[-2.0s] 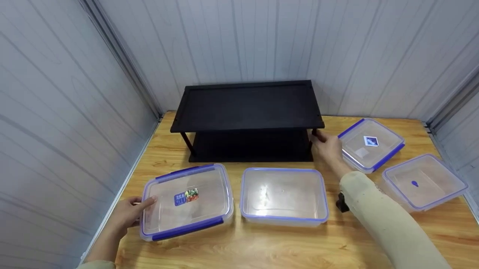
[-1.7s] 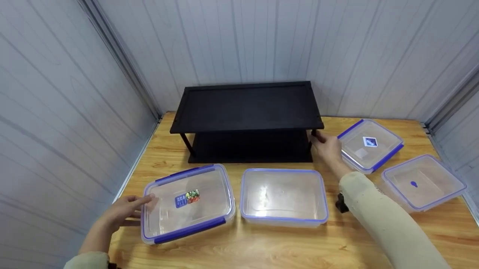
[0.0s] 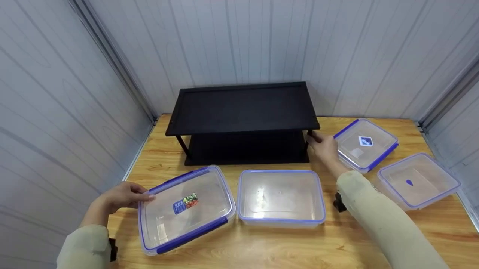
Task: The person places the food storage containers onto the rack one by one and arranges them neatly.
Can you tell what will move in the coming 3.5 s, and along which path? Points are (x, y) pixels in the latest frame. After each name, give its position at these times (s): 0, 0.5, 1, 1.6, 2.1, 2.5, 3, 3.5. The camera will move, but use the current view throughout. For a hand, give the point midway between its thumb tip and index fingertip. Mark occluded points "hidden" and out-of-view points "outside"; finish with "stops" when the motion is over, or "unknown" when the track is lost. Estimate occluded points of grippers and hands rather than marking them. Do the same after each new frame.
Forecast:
large clear container with dark blue clips and colorful label: (187, 208) (186, 210) (185, 213) (183, 213) (179, 207) (178, 204) (175, 205) (173, 200)
left hand: (151, 197) (145, 204) (141, 213) (139, 219) (137, 218) (135, 218) (132, 218) (129, 215)

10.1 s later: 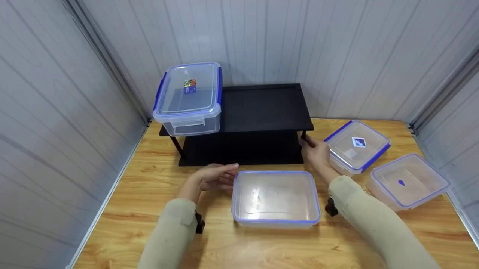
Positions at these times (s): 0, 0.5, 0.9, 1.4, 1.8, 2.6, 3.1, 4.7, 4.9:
plain clear container with light blue rim: (275, 198) (275, 198) (275, 198) (275, 199) (275, 200) (273, 200) (273, 197) (262, 162) (264, 148)
left hand: (235, 170) (235, 173) (236, 176) (236, 180) (234, 186) (230, 186) (229, 186) (203, 167) (207, 159)

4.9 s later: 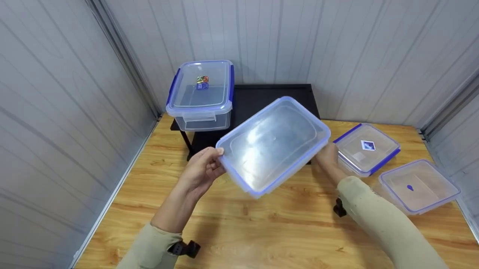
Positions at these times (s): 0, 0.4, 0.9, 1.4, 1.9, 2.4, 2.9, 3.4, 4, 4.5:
plain clear container with light blue rim: (274, 146) (281, 123) (283, 105) (277, 100) (274, 94) stops
left hand: (217, 154) (232, 135) (244, 121) (251, 115) (256, 111) (255, 109) (253, 110) (250, 114) (245, 129) (219, 145)

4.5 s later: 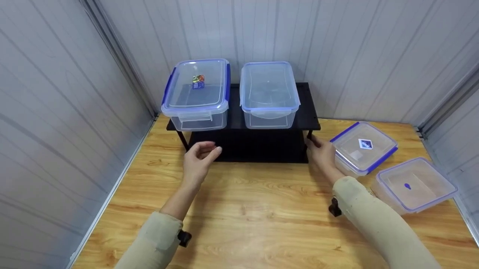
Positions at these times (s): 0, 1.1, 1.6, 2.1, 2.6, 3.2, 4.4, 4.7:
left hand: (215, 145) (180, 141) (179, 136) (178, 132) stops
right hand: (306, 135) (312, 138) (326, 144) (341, 155) (349, 166) (354, 172) (357, 169) (358, 168)

